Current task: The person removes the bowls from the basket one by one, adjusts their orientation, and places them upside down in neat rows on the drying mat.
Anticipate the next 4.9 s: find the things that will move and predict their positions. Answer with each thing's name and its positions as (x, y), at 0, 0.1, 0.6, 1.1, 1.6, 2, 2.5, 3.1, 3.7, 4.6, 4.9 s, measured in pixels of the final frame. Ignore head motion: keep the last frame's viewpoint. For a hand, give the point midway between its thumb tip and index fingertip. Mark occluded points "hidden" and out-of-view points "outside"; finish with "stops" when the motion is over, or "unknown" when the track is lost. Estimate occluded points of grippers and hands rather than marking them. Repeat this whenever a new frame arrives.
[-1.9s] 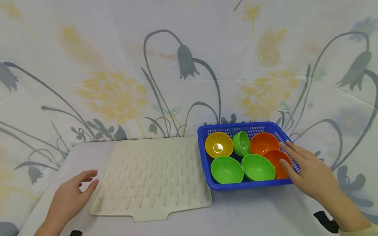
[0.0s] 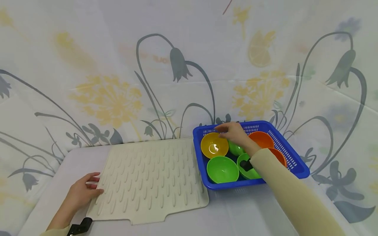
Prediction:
yellow bowl: (214, 146) (214, 146) (215, 148) (215, 147) (214, 139) (213, 138) (212, 143) (203, 154) (192, 169) (187, 175) (185, 174)
left hand: (105, 180) (105, 180) (105, 180) (106, 180) (106, 180) (106, 180) (105, 181) (121, 173) (163, 176) (178, 174) (176, 174)
right hand: (218, 133) (217, 133) (216, 135) (217, 134) (222, 129) (223, 128) (222, 134) (214, 143) (204, 156) (200, 162) (199, 162)

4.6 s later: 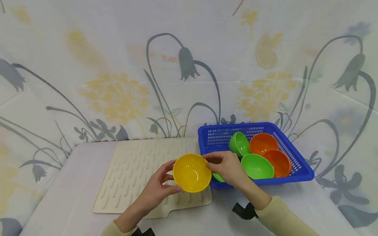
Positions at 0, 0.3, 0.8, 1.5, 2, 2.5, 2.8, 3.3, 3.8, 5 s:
yellow bowl: (193, 172) (191, 172) (188, 174) (184, 172) (184, 174) (183, 177) (183, 177) (174, 170) (163, 165) (137, 152)
left hand: (183, 172) (181, 172) (179, 172) (178, 180) (176, 176) (177, 174) (177, 174) (170, 169) (159, 164) (134, 151)
right hand: (205, 161) (204, 160) (201, 162) (195, 164) (195, 165) (194, 166) (194, 166) (191, 166) (173, 162) (149, 152)

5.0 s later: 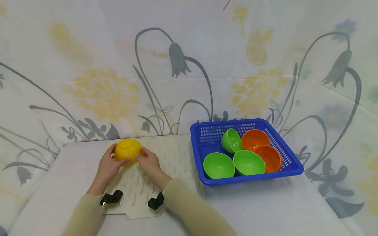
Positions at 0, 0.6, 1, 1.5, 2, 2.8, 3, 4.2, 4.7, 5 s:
green bowl: (219, 167) (219, 167) (219, 167) (219, 167) (219, 167) (219, 167) (219, 167) (217, 164) (214, 157) (213, 153)
right hand: (141, 150) (137, 151) (137, 151) (141, 141) (153, 125) (205, 137) (208, 147) (214, 150) (216, 144) (218, 140)

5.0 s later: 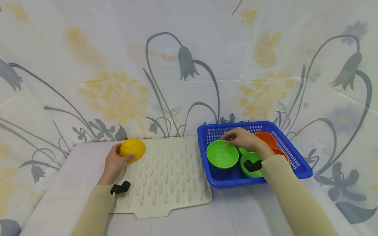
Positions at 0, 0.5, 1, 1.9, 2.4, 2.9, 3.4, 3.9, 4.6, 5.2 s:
green bowl: (223, 154) (221, 148) (217, 148) (201, 157) (192, 166) (189, 168) (188, 168) (187, 168) (182, 166) (183, 168)
left hand: (130, 149) (130, 149) (128, 148) (162, 154) (182, 166) (180, 167) (178, 168) (177, 169) (178, 173) (176, 167)
right hand: (225, 142) (227, 137) (225, 137) (212, 146) (203, 153) (201, 155) (202, 157) (202, 159) (196, 157) (196, 159)

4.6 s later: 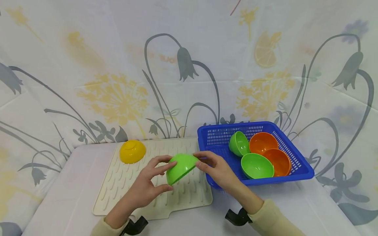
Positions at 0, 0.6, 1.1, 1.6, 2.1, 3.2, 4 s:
green bowl: (181, 168) (183, 170) (180, 172) (178, 171) (173, 169) (163, 154) (159, 154)
left hand: (177, 174) (175, 169) (174, 172) (173, 171) (168, 170) (161, 151) (159, 151)
right hand: (196, 159) (196, 160) (194, 163) (191, 165) (183, 165) (175, 153) (170, 151)

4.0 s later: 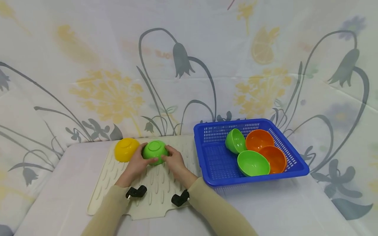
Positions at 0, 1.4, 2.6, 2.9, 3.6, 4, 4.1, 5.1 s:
green bowl: (236, 141) (236, 141) (236, 141) (236, 141) (236, 141) (236, 144) (237, 144) (229, 135)
right hand: (166, 149) (167, 146) (186, 119) (214, 113) (238, 129) (235, 131) (235, 132) (238, 127)

